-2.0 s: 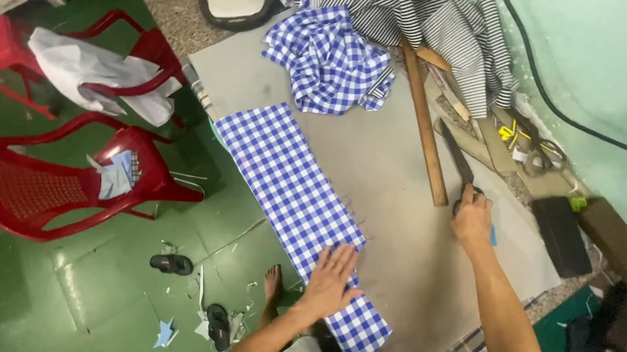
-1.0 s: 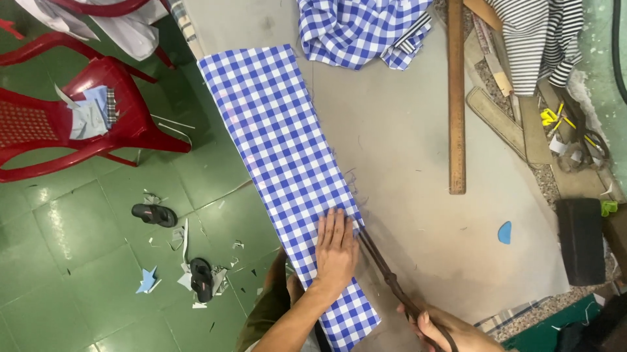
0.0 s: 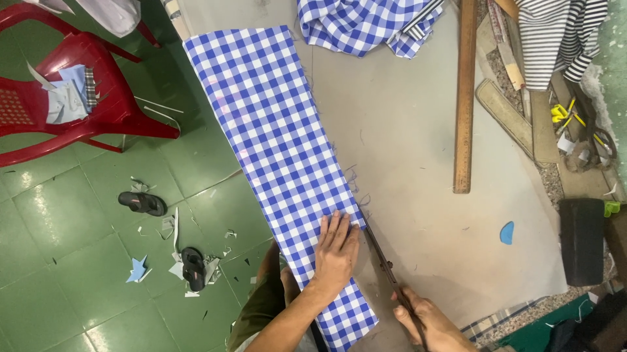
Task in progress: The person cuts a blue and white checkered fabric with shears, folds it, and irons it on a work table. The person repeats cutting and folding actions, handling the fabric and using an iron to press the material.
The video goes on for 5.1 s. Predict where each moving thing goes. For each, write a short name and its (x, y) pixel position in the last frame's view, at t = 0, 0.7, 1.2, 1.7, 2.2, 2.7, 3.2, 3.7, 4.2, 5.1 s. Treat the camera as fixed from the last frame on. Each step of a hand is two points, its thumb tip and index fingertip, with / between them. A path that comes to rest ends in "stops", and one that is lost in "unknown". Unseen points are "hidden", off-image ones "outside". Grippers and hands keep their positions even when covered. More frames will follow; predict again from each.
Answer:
large tailor's shears: (388, 272) (379, 254) (371, 239) (368, 232) (360, 220) (353, 208) (377, 197) (350, 186) (330, 153) (325, 142)
blue checkered fabric panel: (278, 164) (278, 164) (278, 164) (278, 164) (278, 164) (278, 164) (282, 169) (277, 149) (273, 149) (273, 147)
left hand: (356, 236)/(357, 225) (357, 236)/(356, 226) (355, 237)/(354, 226) (352, 236)/(352, 228) (351, 238)/(351, 230) (350, 238)/(350, 232) (334, 164)/(315, 150) (314, 153)/(313, 155) stops
right hand: (389, 302)/(387, 304) (379, 285)/(378, 281) (374, 269)/(370, 265) (376, 262)/(368, 261) (358, 247)/(356, 244) (353, 233)/(351, 225) (379, 230)/(375, 229) (362, 208)/(368, 213) (335, 182)/(333, 195) (322, 167)/(330, 173)

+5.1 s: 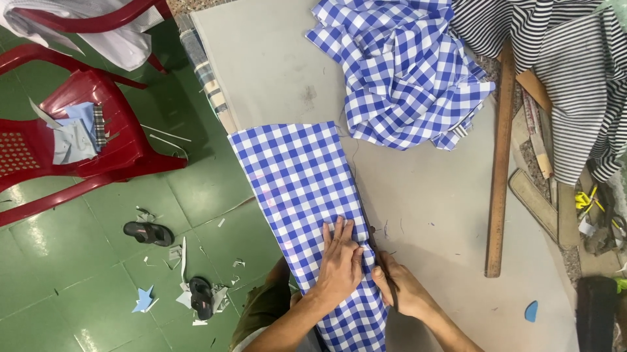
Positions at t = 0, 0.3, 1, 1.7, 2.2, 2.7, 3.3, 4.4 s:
large tailor's shears: (372, 241) (372, 235) (364, 213) (358, 200) (399, 230) (467, 302) (461, 295) (461, 295)
blue checkered fabric panel: (315, 235) (315, 235) (313, 235) (313, 232) (313, 237) (339, 268) (344, 280) (370, 292)
left hand: (357, 249)/(357, 249) (356, 250)/(357, 251) (356, 251)/(355, 255) (355, 251)/(355, 255) (358, 253)/(355, 238) (357, 245)/(351, 229) (366, 252)/(350, 219) (330, 217)/(337, 194)
right hand: (372, 270)/(368, 256) (377, 266)/(368, 270) (367, 243)/(360, 230) (361, 225)/(352, 223) (399, 268)/(386, 241) (439, 326)/(454, 313) outside outside

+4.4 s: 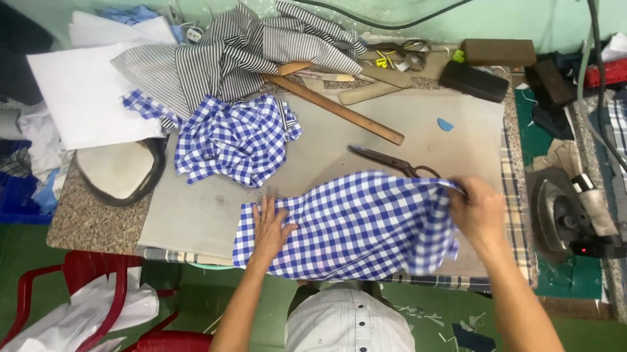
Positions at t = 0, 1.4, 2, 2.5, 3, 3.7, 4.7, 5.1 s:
blue checkered fabric panel: (353, 227) (158, 170) (240, 5) (282, 69) stops
blue checkered fabric panel: (231, 140) (354, 198) (368, 198) (375, 203) (395, 192) (304, 312) (305, 236) (315, 240)
left hand: (298, 226)/(288, 214) (138, 171)/(134, 172) outside (328, 171)/(326, 155) (265, 163)/(265, 159) (171, 277)/(174, 265) (265, 262)/(248, 239) (270, 259)/(248, 239)
right hand: (449, 190)/(450, 183) (462, 249)/(453, 249) (400, 248)/(409, 239) (392, 281)/(389, 269) (512, 242)/(524, 243) (463, 340)/(455, 323) (397, 296)/(414, 270) (437, 228)/(431, 210)

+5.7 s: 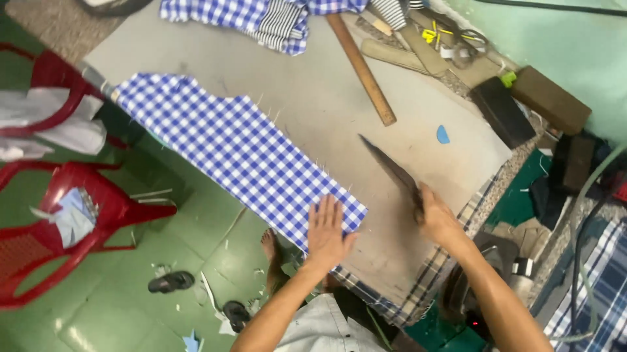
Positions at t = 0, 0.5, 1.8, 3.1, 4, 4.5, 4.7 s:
large tailor's shears: (407, 182) (429, 265) (403, 239) (373, 213) (361, 205) (353, 200) (352, 199)
left hand: (360, 234)/(341, 203) (361, 250)/(343, 226) (366, 225)/(362, 213) (366, 224)/(361, 215) (362, 222)/(358, 216) stops
right hand: (419, 222)/(420, 185) (450, 286)/(446, 277) (420, 259)/(417, 264) (389, 233)/(388, 236) (374, 227)/(376, 230) (364, 220)/(364, 218) (362, 222)/(364, 220)

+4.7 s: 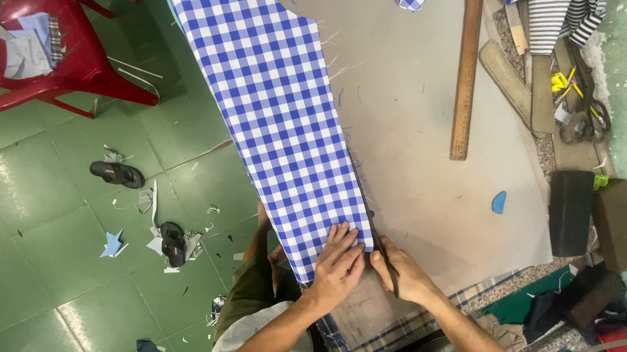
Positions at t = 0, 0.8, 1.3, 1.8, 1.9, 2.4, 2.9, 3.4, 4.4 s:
large tailor's shears: (372, 223) (420, 195) (361, 69) (346, 71) (344, 70) outside outside outside hidden
blue checkered fabric panel: (281, 132) (268, 96) (267, 84) (267, 84) (266, 82) (266, 80) (265, 81) (263, 80) (256, 76)
left hand: (363, 252)/(363, 246) (352, 187)/(341, 183) (345, 189)/(344, 187) (346, 190)/(344, 188) (345, 188)/(344, 189) (344, 186)/(342, 186) (341, 187)/(340, 187) (339, 186)/(338, 188) (333, 185)/(333, 193)
right hand: (370, 255)/(365, 243) (403, 263)/(388, 258) (376, 227)/(366, 238) (368, 223)/(358, 238) (366, 228)/(357, 238) (359, 205)/(353, 212) (355, 182)/(346, 184) (353, 180)/(347, 194) (334, 129)/(328, 145)

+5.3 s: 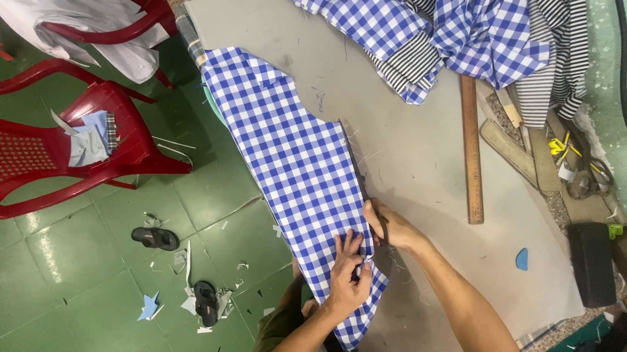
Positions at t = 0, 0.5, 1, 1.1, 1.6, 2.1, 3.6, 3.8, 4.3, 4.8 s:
large tailor's shears: (363, 190) (424, 221) (452, 326) stops
blue checkered fabric panel: (294, 186) (299, 190) (303, 194) (302, 193) (301, 188) (397, 158) outside stops
blue checkered fabric piece: (367, 24) (367, 24) (367, 24) (367, 24) (367, 24) (367, 24) (367, 24) outside outside outside
small striped and checkered fabric pieces: (411, 66) (411, 66) (411, 66) (411, 66) (411, 66) (411, 66) (411, 66) (411, 66) (411, 66) (358, 70)
left hand: (367, 263)/(366, 265) (375, 265)/(366, 263) (319, 220)/(318, 213) (308, 196)/(307, 190) (272, 93)/(274, 62) outside (263, 52)/(269, 30) (258, 44)/(262, 25) (272, 64)/(276, 39) (330, 80)/(351, 64)
right hand: (363, 203)/(364, 222) (418, 245)/(409, 240) (425, 339)/(449, 336) (427, 336)/(453, 336) (363, 277)/(384, 287) (559, 329)/(558, 331) (437, 11)/(447, 7) outside (579, 46)/(563, 55) outside

